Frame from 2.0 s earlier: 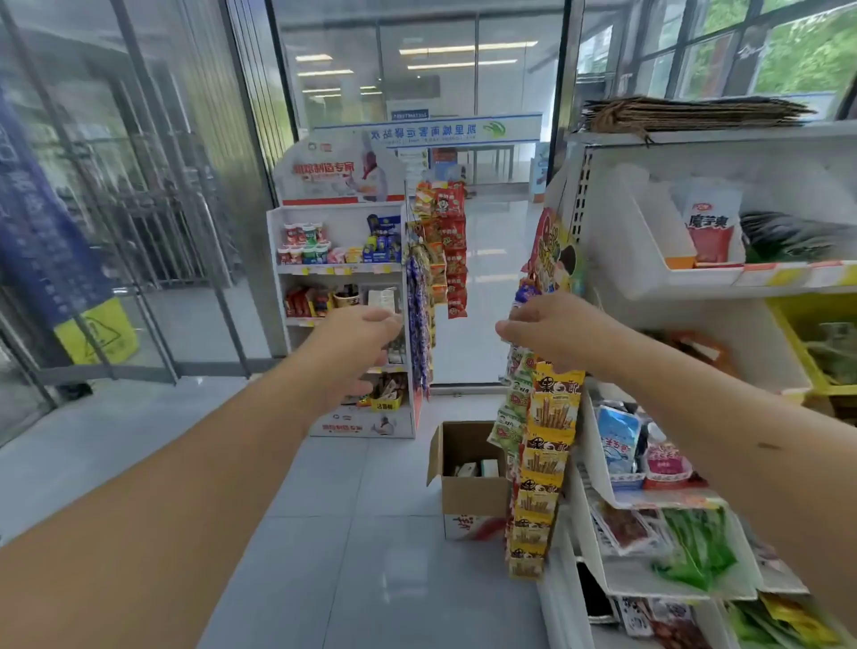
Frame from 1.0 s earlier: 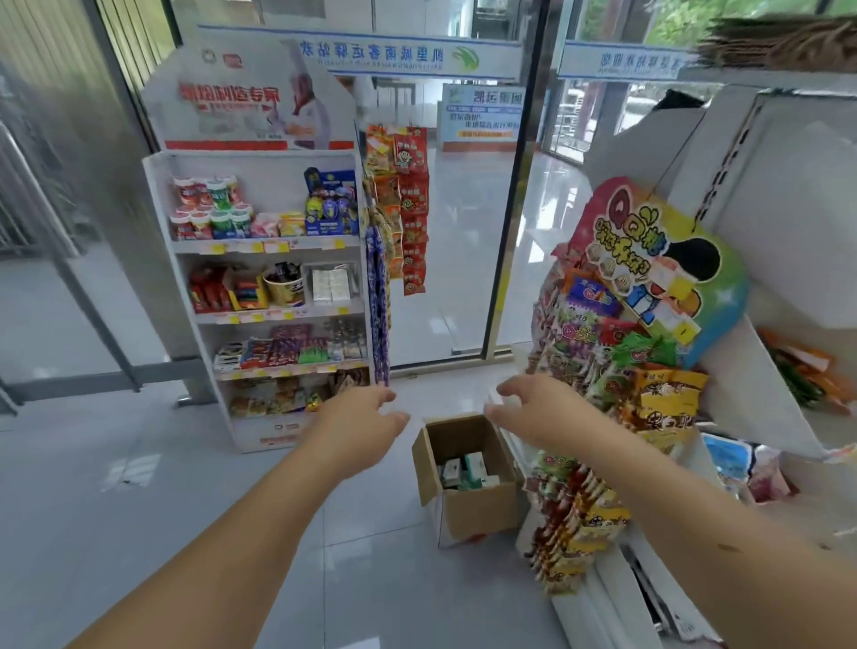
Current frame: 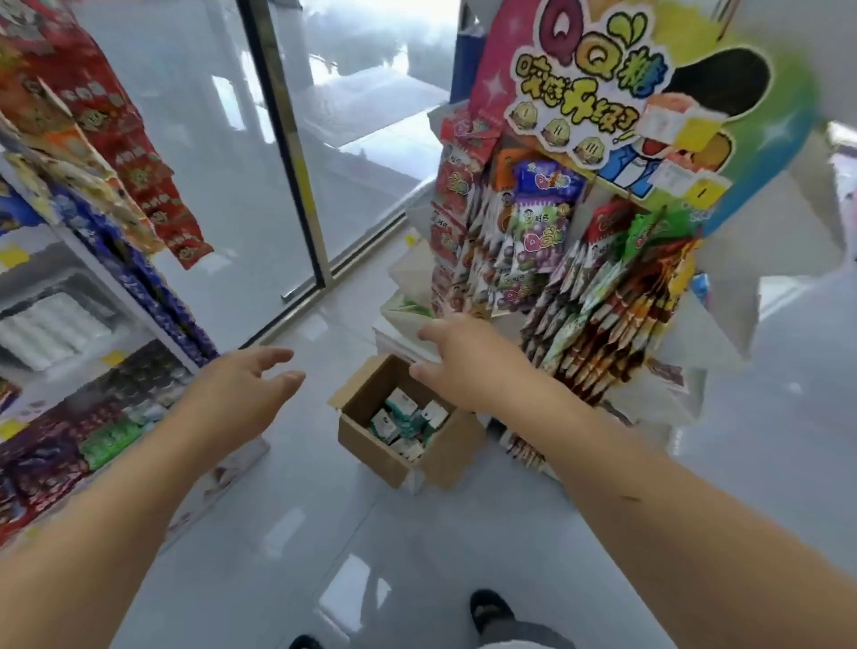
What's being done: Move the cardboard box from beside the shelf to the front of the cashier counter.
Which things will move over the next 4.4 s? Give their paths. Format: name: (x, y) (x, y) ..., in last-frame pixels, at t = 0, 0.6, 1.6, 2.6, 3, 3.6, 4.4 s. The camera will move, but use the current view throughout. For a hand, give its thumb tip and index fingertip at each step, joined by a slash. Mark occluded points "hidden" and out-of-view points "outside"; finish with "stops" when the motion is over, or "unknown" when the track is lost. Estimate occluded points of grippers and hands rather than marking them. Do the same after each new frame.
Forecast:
open cardboard box: (406, 426) (406, 426) (405, 429) (398, 435) (432, 487) outside hidden
left hand: (305, 367)/(297, 345) (329, 332)/(334, 317) (372, 391)/(385, 368) (339, 358)/(382, 338) (372, 353)/(436, 334) outside unknown
right hand: (415, 361)/(425, 341) (425, 386)/(438, 380) (424, 433)/(449, 414) (408, 472)/(437, 444) (408, 601)/(471, 563) unknown

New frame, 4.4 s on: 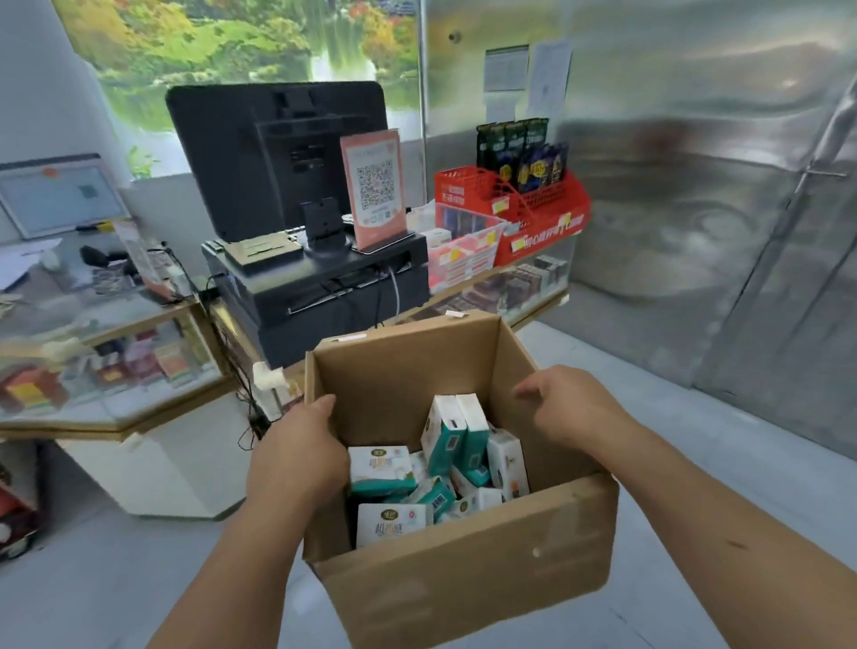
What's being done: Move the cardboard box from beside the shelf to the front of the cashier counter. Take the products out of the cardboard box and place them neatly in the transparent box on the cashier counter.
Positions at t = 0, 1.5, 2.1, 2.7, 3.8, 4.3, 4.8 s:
open cardboard box: (453, 482) (582, 317) (567, 300) (543, 330) (502, 457) (501, 445) (506, 461)
left hand: (314, 439)/(327, 377) (515, 296)/(509, 270) (518, 306)/(497, 282) (504, 345)/(485, 322) (482, 481)/(466, 462) (480, 450)/(468, 442) (490, 455)/(482, 444)
right hand: (548, 414)/(509, 385) (623, 291)/(600, 287) (581, 270)/(561, 271) (564, 304)/(543, 300) (525, 437)/(512, 430) (519, 430)/(506, 424) (504, 462)/(482, 460)

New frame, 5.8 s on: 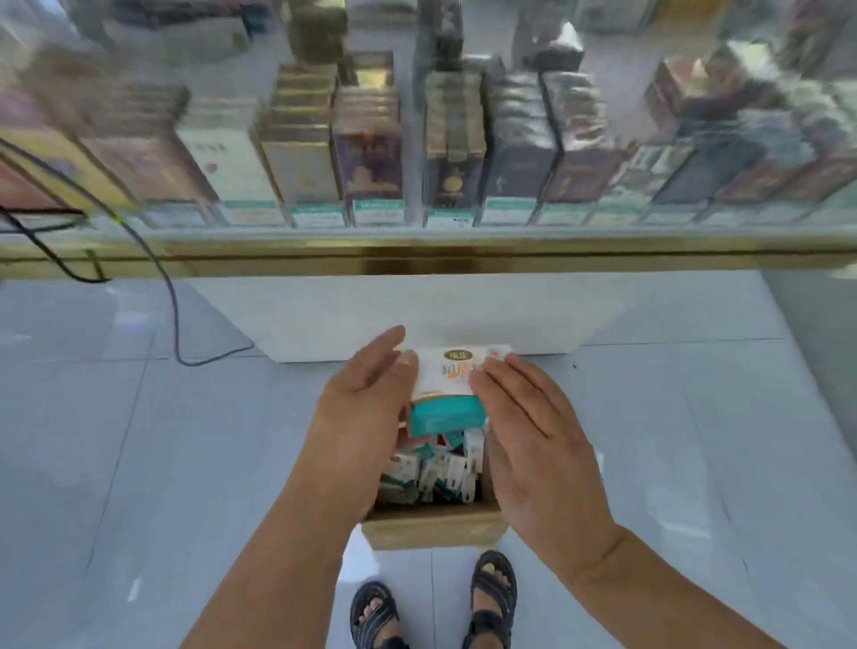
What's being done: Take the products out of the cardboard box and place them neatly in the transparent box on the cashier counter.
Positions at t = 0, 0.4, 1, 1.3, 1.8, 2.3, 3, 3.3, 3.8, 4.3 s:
white and teal tissue pack: (453, 388) hidden hidden hidden hidden hidden hidden hidden outside outside

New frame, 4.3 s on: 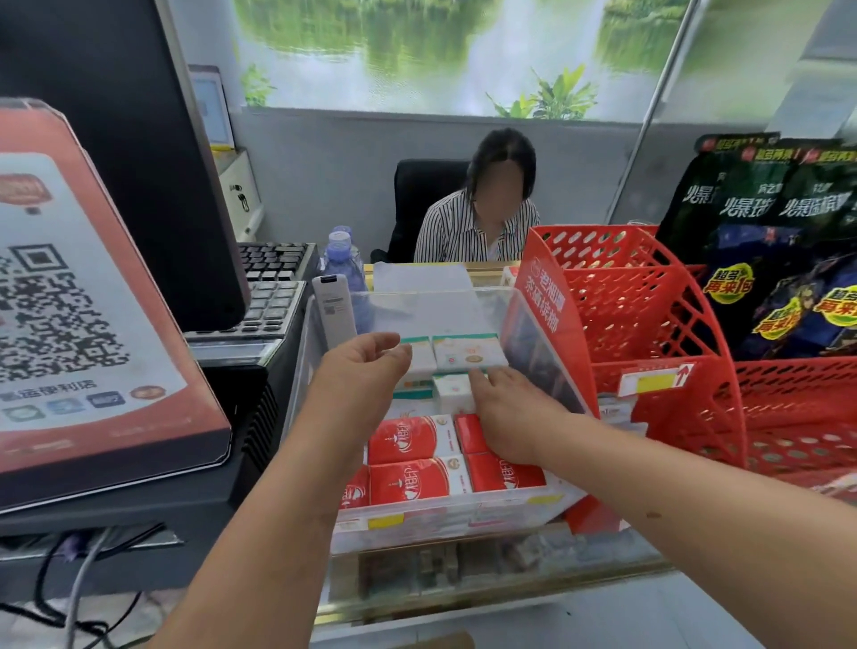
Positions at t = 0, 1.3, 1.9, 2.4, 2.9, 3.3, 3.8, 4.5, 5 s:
white and teal tissue pack: (462, 393) (491, 390) stops
white and teal tissue pack: outside outside outside outside outside outside outside outside (450, 474)
left hand: (404, 343)/(404, 332) (468, 432)/(467, 412) outside outside outside outside outside outside/(472, 557) (430, 450)/(439, 441)
right hand: (488, 408)/(474, 374) (509, 463)/(502, 446) outside outside outside outside outside outside/(603, 583) (498, 500)/(477, 447)

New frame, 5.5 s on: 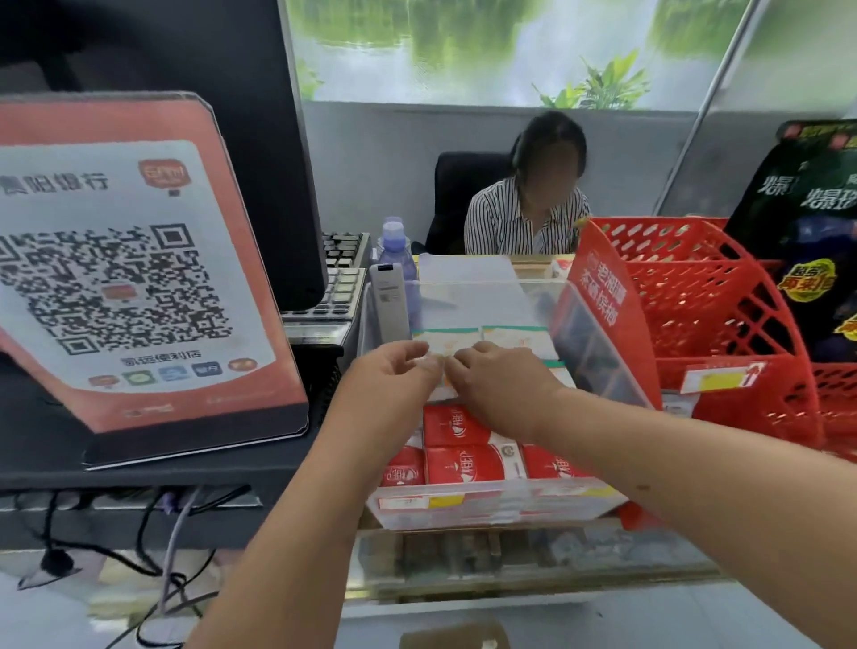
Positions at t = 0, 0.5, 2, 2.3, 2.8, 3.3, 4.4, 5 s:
white and teal tissue pack: (446, 379) (442, 387) hidden hidden hidden hidden (462, 388) (462, 388)
white and teal tissue pack: outside outside outside outside outside outside outside (550, 418)
left hand: (437, 350)/(433, 338) (423, 344)/(443, 356) outside outside outside outside (491, 644)/(498, 573) (536, 399)/(523, 366)
right hand: (462, 379)/(448, 360) (442, 396)/(426, 374) outside outside outside outside outside/(633, 633) (599, 436)/(574, 397)

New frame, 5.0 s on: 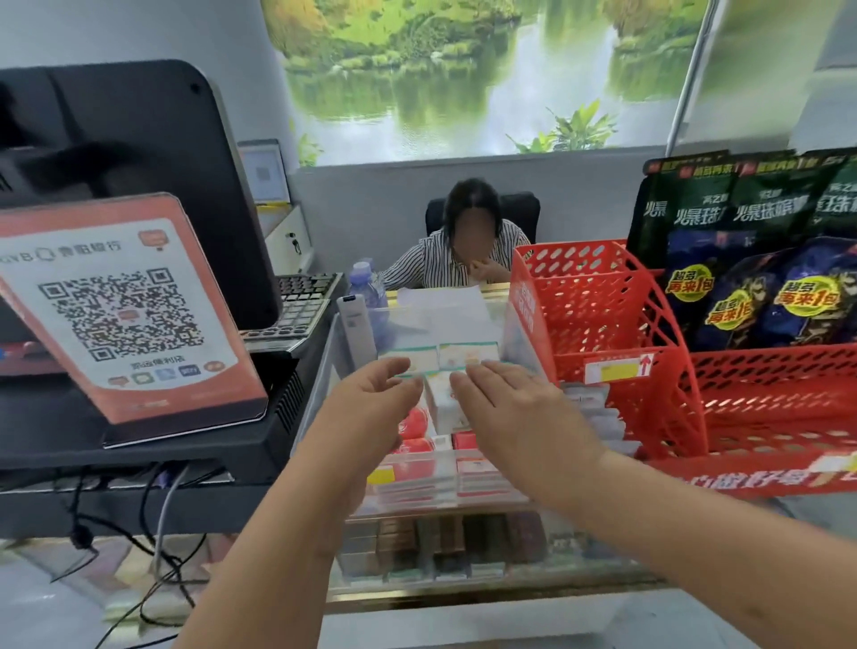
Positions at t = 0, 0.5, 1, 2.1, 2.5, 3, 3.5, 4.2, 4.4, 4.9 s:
white and teal tissue pack: (449, 399) (414, 353) (464, 336) (458, 389) stops
left hand: (420, 378)/(419, 357) (368, 359)/(373, 345) (406, 347)/(408, 337) (431, 566)/(444, 550) outside outside outside outside outside (398, 618)/(400, 535)
right hand: (492, 413)/(472, 383) (423, 360)/(416, 351) (459, 371)/(440, 332) (486, 633)/(474, 603) outside outside outside outside outside (431, 607)/(448, 570)

